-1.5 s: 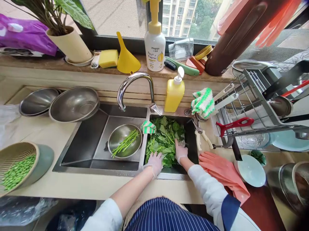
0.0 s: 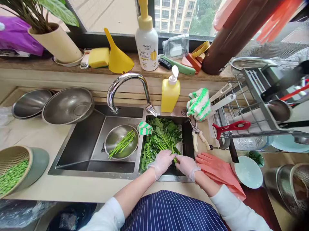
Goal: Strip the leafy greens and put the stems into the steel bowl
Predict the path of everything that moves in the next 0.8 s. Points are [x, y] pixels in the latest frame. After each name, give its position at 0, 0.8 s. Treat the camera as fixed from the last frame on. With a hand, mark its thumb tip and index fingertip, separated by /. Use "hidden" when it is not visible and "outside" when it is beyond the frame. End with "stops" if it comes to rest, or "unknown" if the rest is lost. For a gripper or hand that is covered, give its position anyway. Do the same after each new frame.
pile of leafy greens: [162, 141] [163, 163]
left hand: [170, 161]/[173, 158] [159, 147]/[160, 141]
right hand: [177, 163]/[176, 162] [162, 148]/[157, 149]

